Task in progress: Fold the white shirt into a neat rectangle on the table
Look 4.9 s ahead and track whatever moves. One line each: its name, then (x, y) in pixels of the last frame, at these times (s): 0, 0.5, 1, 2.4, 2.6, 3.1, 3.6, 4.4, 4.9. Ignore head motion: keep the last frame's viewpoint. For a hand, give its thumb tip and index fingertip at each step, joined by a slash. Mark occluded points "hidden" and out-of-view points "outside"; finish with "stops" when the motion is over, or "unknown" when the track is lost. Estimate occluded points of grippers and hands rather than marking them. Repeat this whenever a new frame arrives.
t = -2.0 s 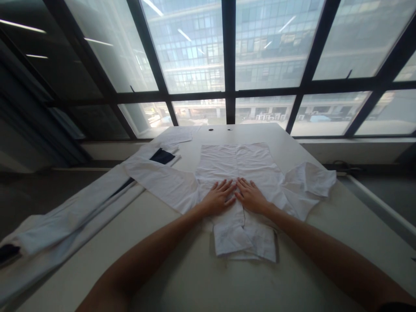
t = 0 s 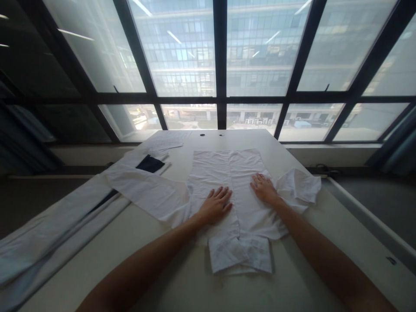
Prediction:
right hand: (251, 184)/(252, 176) (249, 183)/(250, 176) (241, 191)/(241, 183) (253, 184)/(254, 177) (255, 184)/(255, 176) (232, 199)/(228, 188) (255, 183)/(256, 176) stops

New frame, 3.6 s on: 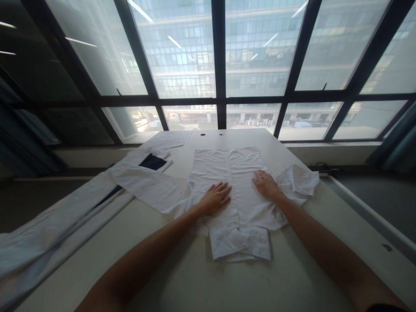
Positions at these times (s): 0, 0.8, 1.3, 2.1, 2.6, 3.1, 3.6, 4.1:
left hand: (230, 197)/(232, 188) (226, 194)/(226, 184) (228, 199)/(229, 186) (229, 177)/(232, 168) (231, 177)/(231, 170) (235, 178)/(235, 171) (208, 171)/(205, 166) (208, 171)/(205, 166)
right hand: (255, 179)/(255, 172) (254, 179)/(255, 173) (253, 179)/(254, 172) (233, 175)/(232, 168) (246, 174)/(248, 167) unknown

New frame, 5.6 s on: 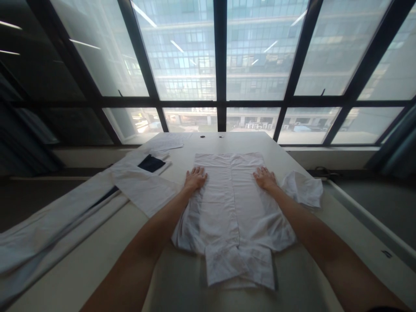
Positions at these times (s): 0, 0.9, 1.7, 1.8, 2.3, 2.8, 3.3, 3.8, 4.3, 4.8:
left hand: (206, 174)/(204, 168) (214, 214)/(218, 199) (228, 176)/(228, 169) (228, 176)/(228, 170) (233, 170)/(232, 164) (214, 163)/(213, 159) (214, 164)/(213, 159) (214, 164)/(213, 159) (212, 162)/(211, 158) (225, 163)/(224, 159)
right hand: (255, 173)/(258, 168) (246, 208)/(242, 196) (235, 172)/(237, 166) (241, 171)/(243, 165) (250, 168)/(252, 163) (251, 168)/(253, 163) (224, 165)/(226, 161) (249, 160)/(252, 156) unknown

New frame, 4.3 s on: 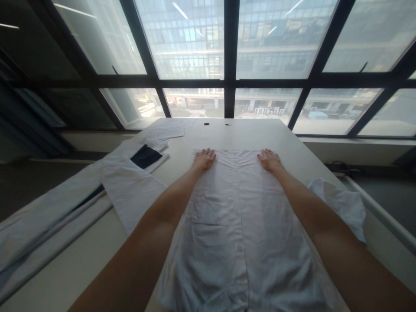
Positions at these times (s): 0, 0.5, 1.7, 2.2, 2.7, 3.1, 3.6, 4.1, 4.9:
left hand: (216, 156)/(214, 151) (231, 158)/(230, 152) stops

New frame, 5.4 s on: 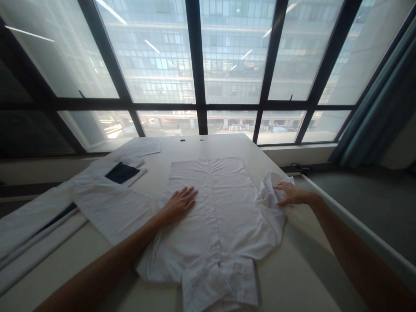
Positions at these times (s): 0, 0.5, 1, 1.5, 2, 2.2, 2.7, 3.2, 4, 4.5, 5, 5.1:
left hand: (194, 201)/(197, 192) (194, 201)/(197, 192) (233, 195)/(234, 186) (248, 195)/(247, 192) (218, 160)/(218, 159) (200, 155)/(199, 153) unknown
right hand: (280, 204)/(273, 191) (283, 195)/(286, 199) (268, 181)/(267, 184) (258, 192)/(252, 191) (288, 178)/(284, 175) (275, 186)/(268, 183) (261, 191)/(253, 186) (260, 192)/(251, 188) (263, 192)/(258, 191) (260, 194)/(259, 194) stops

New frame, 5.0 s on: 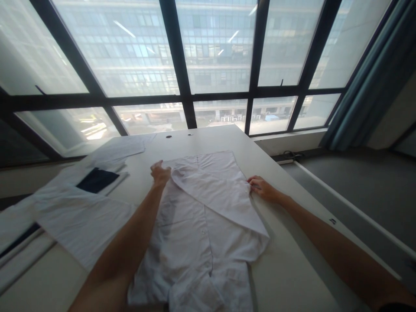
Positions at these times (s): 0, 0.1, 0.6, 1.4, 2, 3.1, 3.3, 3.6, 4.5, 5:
left hand: (175, 165)/(172, 157) (183, 164)/(180, 155) (258, 230)/(255, 231) (253, 216)/(253, 196) (252, 218)/(254, 196) (252, 220)/(255, 200) (250, 215)/(256, 201) (238, 201)/(241, 188) (233, 194)/(234, 183) (233, 194)/(234, 183)
right hand: (251, 188)/(250, 190) (251, 188)/(249, 189) (253, 187)/(250, 189) (259, 179)/(253, 179) (253, 187)/(253, 189) (233, 181)/(234, 173) (238, 178)/(238, 170) (243, 175)/(241, 169) (249, 207)/(247, 197) (256, 190)/(255, 192)

